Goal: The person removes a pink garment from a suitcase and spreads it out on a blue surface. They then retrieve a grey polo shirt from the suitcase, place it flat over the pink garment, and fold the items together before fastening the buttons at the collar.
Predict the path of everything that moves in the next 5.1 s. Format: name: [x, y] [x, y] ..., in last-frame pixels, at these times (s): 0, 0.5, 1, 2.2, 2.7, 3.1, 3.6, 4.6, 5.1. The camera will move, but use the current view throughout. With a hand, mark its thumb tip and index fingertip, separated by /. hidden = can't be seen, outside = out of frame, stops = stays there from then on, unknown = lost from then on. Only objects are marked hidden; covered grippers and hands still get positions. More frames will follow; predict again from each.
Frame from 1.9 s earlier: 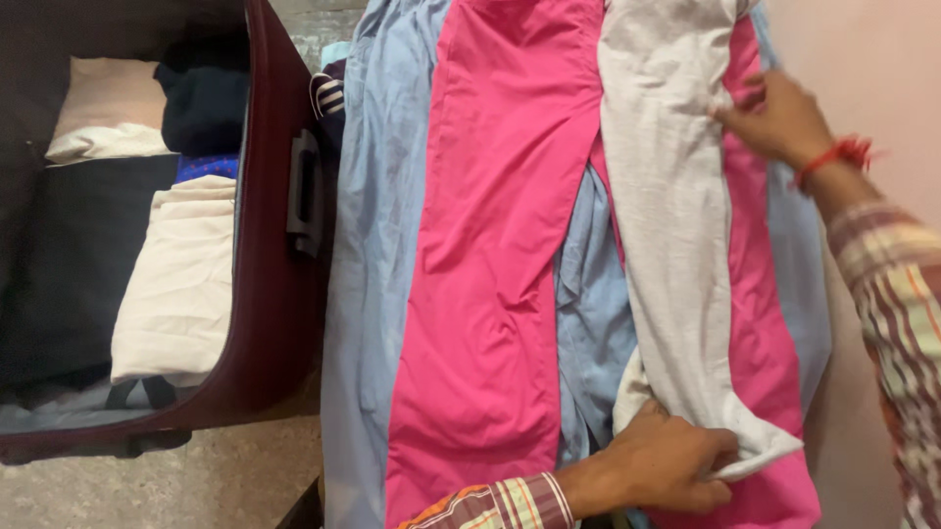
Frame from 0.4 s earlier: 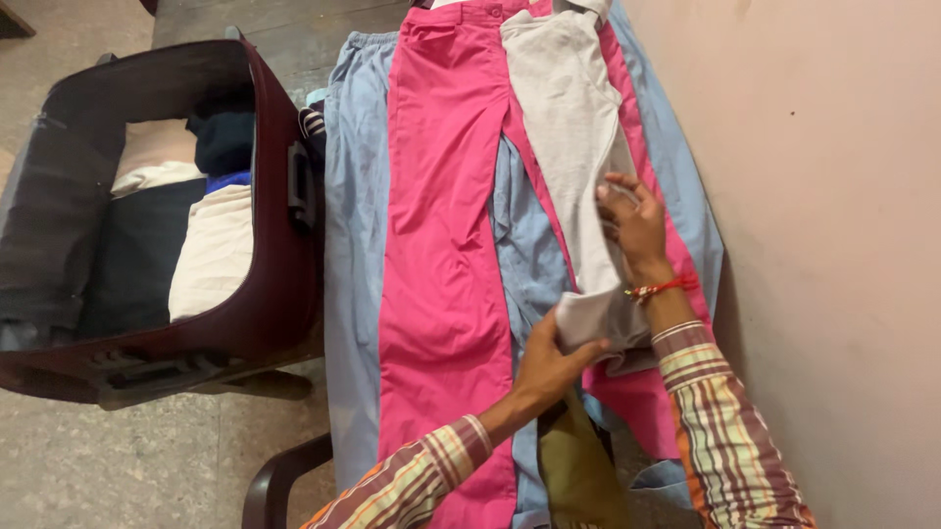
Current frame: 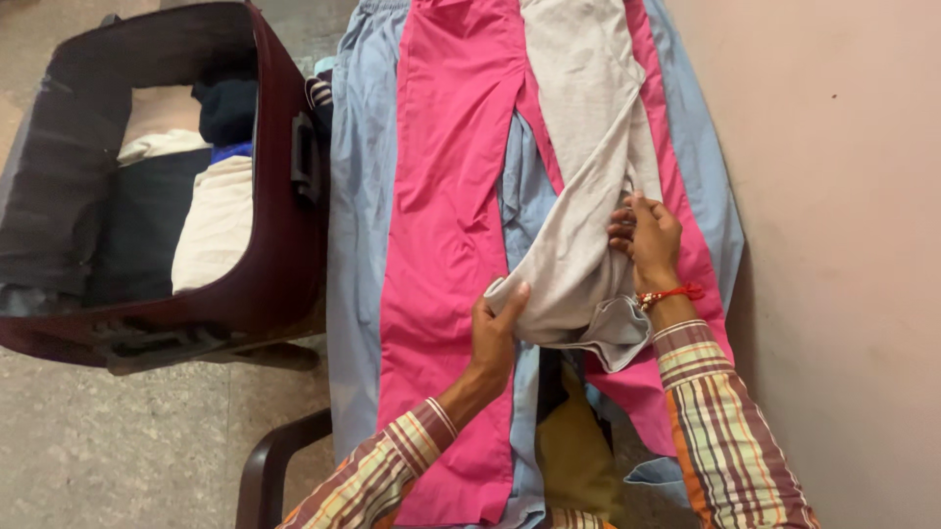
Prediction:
grey polo shirt: [591, 176] [591, 196] [586, 206] [605, 182] [573, 172] [557, 181] [558, 172] [529, 161] [522, 161]
left hand: [523, 287]/[526, 287] [512, 280]/[510, 299] [495, 304]/[493, 315] [612, 90]/[627, 55] outside [474, 75]/[465, 60] [522, 58]/[519, 52] unknown
right hand: [638, 194]/[627, 203] [603, 287]/[617, 279] [659, 310]/[662, 300] [508, 355]/[517, 352] [502, 328]/[514, 317] [498, 335]/[502, 303] [495, 340]/[504, 307] [489, 365]/[469, 338] [479, 363]/[464, 353]

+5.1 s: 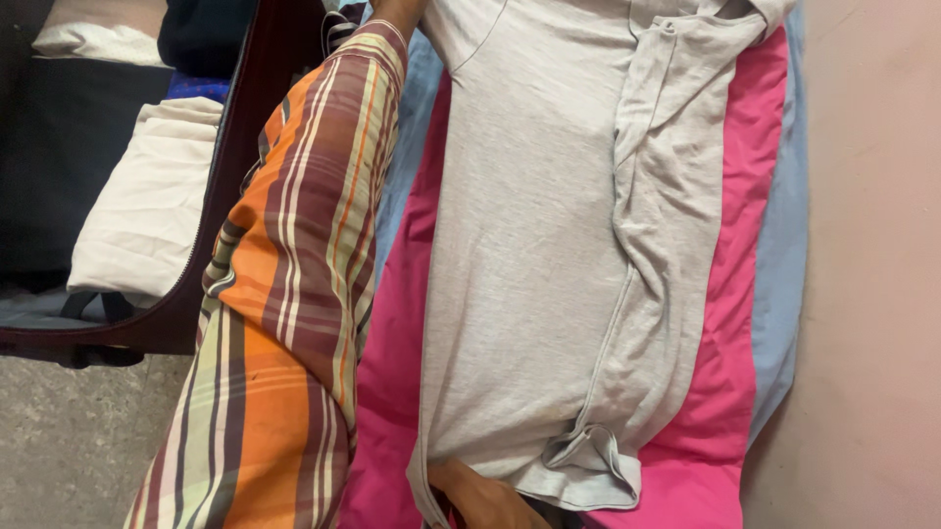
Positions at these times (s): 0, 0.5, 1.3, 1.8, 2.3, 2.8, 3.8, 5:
grey polo shirt: [573, 235] [576, 249] [569, 301] [571, 255] [564, 256] [533, 253] [538, 249] [563, 250]
right hand: [443, 498]/[429, 472] [435, 528]/[419, 475] [423, 516]/[422, 489] outside/[388, 478] [381, 528]/[370, 491] [370, 522]/[343, 498] [431, 488]/[410, 454] [825, 168]/[850, 150]

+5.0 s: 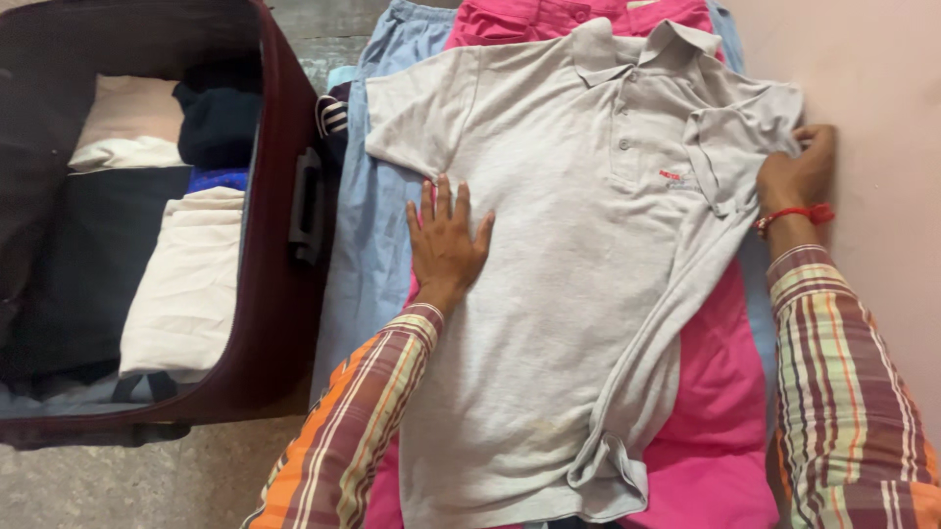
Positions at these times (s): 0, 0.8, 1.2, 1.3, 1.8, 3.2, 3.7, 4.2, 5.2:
grey polo shirt: [566, 264] [563, 268] [569, 264] [569, 261] [561, 266] [581, 258] [582, 273] [592, 242] [585, 207]
pink trousers: [720, 353] [720, 353] [720, 353] [720, 353] [720, 353] [720, 353] [720, 353] [720, 353] outside
left hand: [491, 216]/[462, 182] [491, 215]/[462, 183] [492, 214]/[463, 182] [492, 214]/[463, 181] [489, 211]/[461, 180] [488, 210]/[462, 180] [488, 211]/[461, 183] [498, 66]/[493, 37] [557, 3]/outside
right hand: [787, 154]/[805, 135] [760, 154]/[777, 145] [765, 207]/[768, 210] [757, 211]/[761, 210] [623, 438]/[625, 386] [760, 456]/[752, 439] [796, 459]/[771, 439] [759, 124]/[765, 105] [596, 17]/outside

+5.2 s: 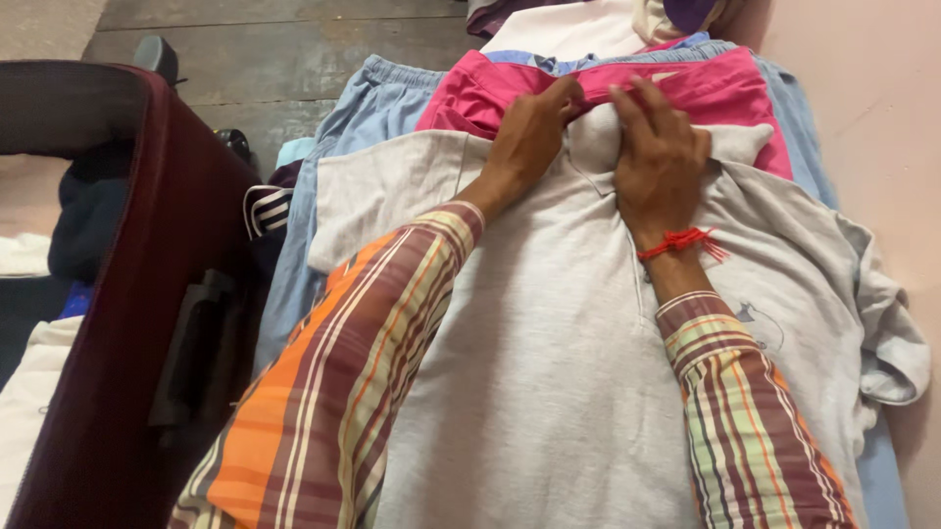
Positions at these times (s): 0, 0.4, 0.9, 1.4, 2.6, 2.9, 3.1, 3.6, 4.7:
grey polo shirt: [603, 367] [600, 353] [597, 350] [594, 348] [585, 396] [586, 371] [585, 366] [589, 367] [599, 365]
pink trousers: [691, 91] [686, 90] [677, 84] [670, 85] [612, 117] [591, 93] [587, 91] [560, 97] [584, 98]
left hand: [576, 102]/[576, 96] [563, 118]/[570, 105] [554, 121]/[563, 102] [566, 120]/[559, 111] [549, 134]/[569, 83] [558, 123]/[570, 119] [551, 125]/[562, 117] [503, 168]/[485, 125] [378, 88]/[380, 92]
right hand: [627, 128]/[616, 87] [586, 105]/[595, 104] [572, 123]/[587, 113] [578, 116]/[592, 113] [663, 137]/[659, 114] [609, 104]/[614, 93] [620, 88]/[627, 84] [714, 97]/[714, 86] [805, 125]/[808, 119]

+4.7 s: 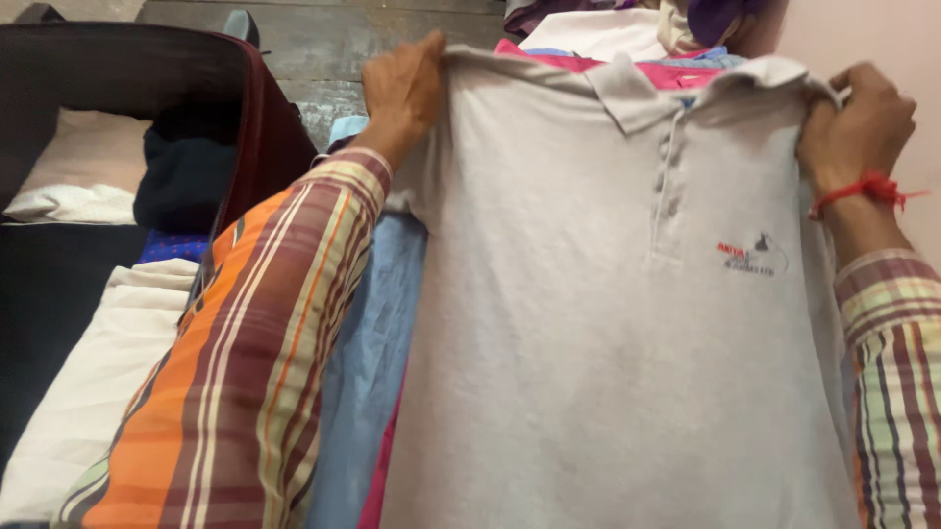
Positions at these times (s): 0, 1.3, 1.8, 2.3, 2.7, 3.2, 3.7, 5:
grey polo shirt: [625, 323] [621, 342] [602, 328] [615, 315] [618, 303] [615, 293] [617, 294] [617, 307]
left hand: [431, 51]/[431, 56] [532, 196]/[521, 140] [528, 196]/[517, 142] [538, 192]/[526, 150] [621, 129]/[624, 121] [633, 136]/[630, 117] [636, 134]/[630, 126] [633, 149]/[637, 141]
right hand: [828, 105]/[832, 100] [851, 234]/[858, 218] [678, 141]/[664, 111] [651, 131]/[653, 125] [647, 126]/[651, 118] [641, 127]/[643, 121] [650, 120]/[651, 115] [685, 134]/[663, 122]

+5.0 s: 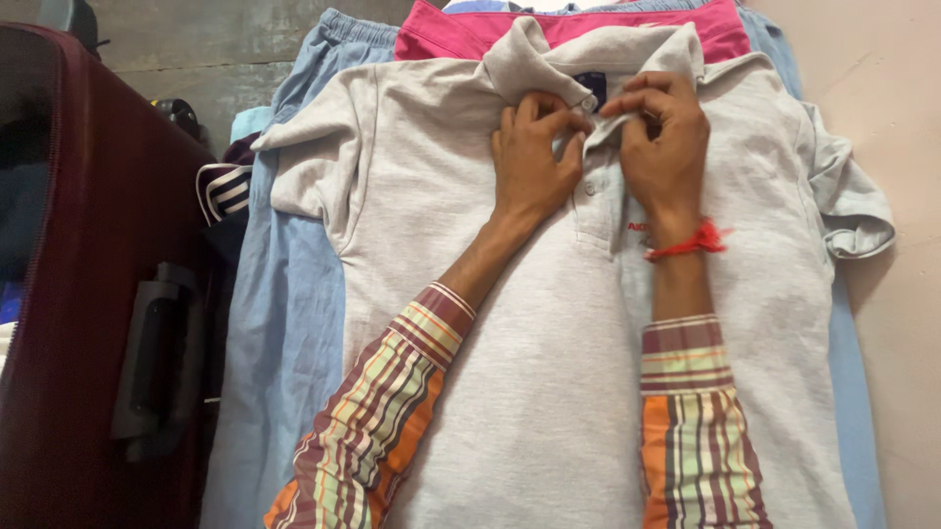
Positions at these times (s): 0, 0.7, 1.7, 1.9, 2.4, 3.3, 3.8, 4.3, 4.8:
left hand: [581, 140]/[585, 131] [588, 136]/[584, 129] [576, 124]/[566, 122] [568, 135]/[568, 128] [586, 161]/[591, 166] [599, 185]/[592, 172] [600, 189]/[588, 172] [602, 194]/[583, 178] [604, 194]/[590, 175]
right hand: [636, 121]/[611, 109] [600, 123]/[606, 116] [611, 136]/[615, 133] [635, 136]/[618, 129] [601, 181]/[602, 156] [610, 173]/[613, 161] [617, 178]/[614, 169] [616, 186]/[613, 174] [618, 190]/[610, 177]

